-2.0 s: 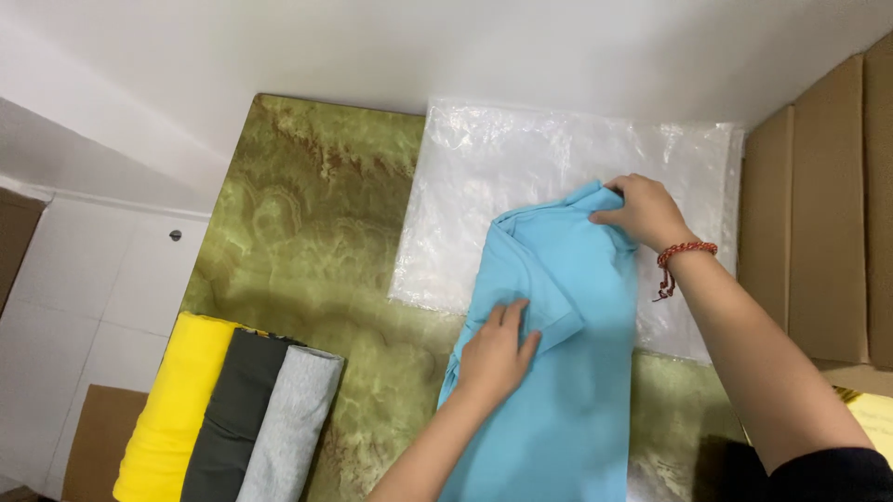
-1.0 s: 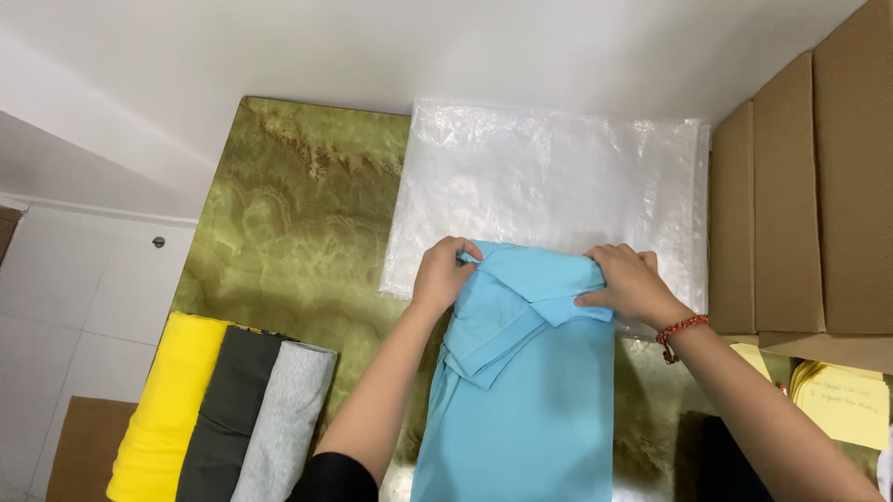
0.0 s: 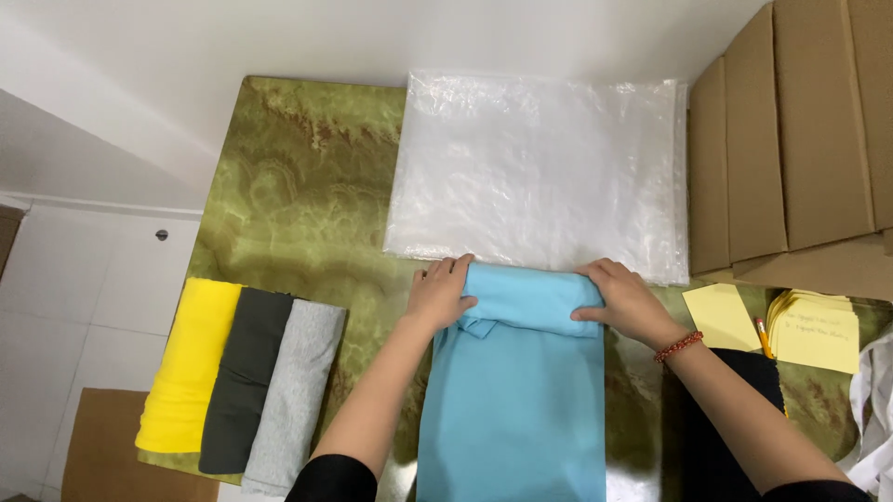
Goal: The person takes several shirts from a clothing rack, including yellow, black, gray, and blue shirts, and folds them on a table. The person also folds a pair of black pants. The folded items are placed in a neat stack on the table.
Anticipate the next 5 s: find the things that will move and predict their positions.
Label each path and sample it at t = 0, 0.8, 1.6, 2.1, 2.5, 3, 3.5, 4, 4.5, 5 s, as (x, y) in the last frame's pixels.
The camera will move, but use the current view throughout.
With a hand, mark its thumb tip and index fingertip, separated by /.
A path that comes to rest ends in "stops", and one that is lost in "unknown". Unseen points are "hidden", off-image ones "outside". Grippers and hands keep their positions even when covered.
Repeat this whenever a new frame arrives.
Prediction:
light blue T-shirt: (516, 376) (516, 438) (520, 466) (511, 472) (486, 454) (489, 472) (469, 486) (482, 493) (407, 463) (339, 412)
left hand: (474, 299)/(471, 260) (460, 373)/(463, 333) (449, 451)/(459, 438) (453, 419)/(457, 372) (415, 416)/(435, 401) (461, 459)/(480, 407) outside/(447, 498) outside/(463, 444) (377, 467)/(386, 449) (345, 459)/(318, 426)
right hand: (576, 320)/(576, 270) (566, 387)/(574, 336) (627, 428)/(620, 432) (541, 445)/(548, 379) (538, 437)/(539, 412) (518, 467)/(532, 404) outside/(501, 468) outside/(492, 501) (442, 485)/(432, 420) (372, 391)/(332, 360)

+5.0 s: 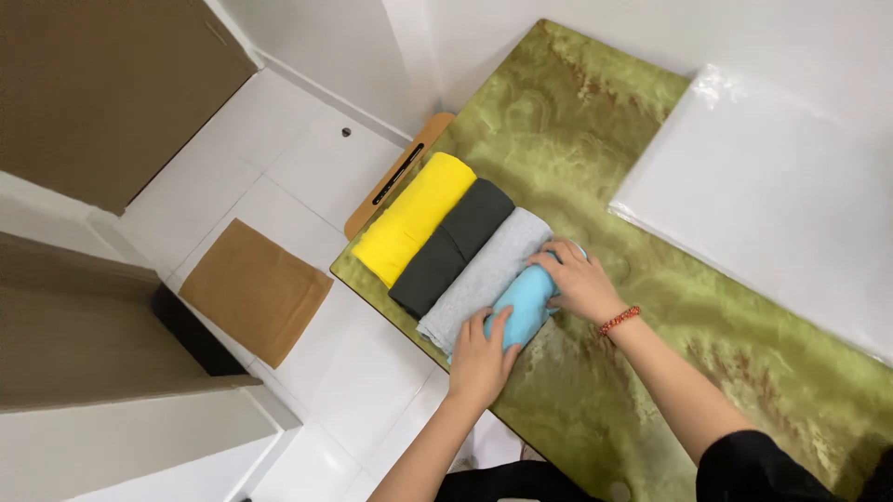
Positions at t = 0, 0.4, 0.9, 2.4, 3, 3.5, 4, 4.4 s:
light blue T-shirt: (520, 307) (540, 322) (459, 220) hidden hidden hidden hidden hidden
left hand: (514, 345)/(504, 306) (529, 371)/(512, 318) (419, 245)/(410, 204) outside unknown
right hand: (549, 308)/(531, 264) (573, 332)/(564, 278) (479, 182)/(492, 147) outside unknown

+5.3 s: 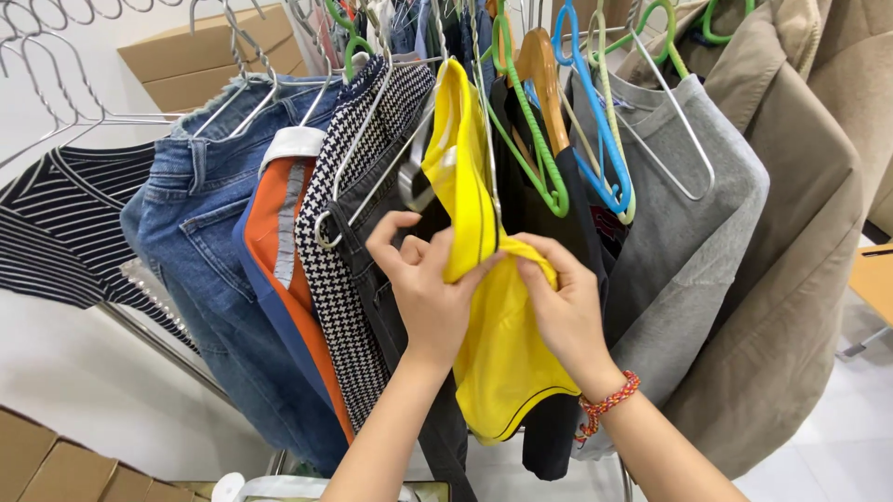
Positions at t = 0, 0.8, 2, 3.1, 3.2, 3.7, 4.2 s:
yellow polo shirt with black trim: (495, 300) (652, 476) outside hidden hidden hidden hidden
left hand: (496, 250)/(458, 237) (680, 424)/(668, 404) unknown
right hand: (523, 256)/(513, 234) (694, 355)/(673, 359) outside unknown

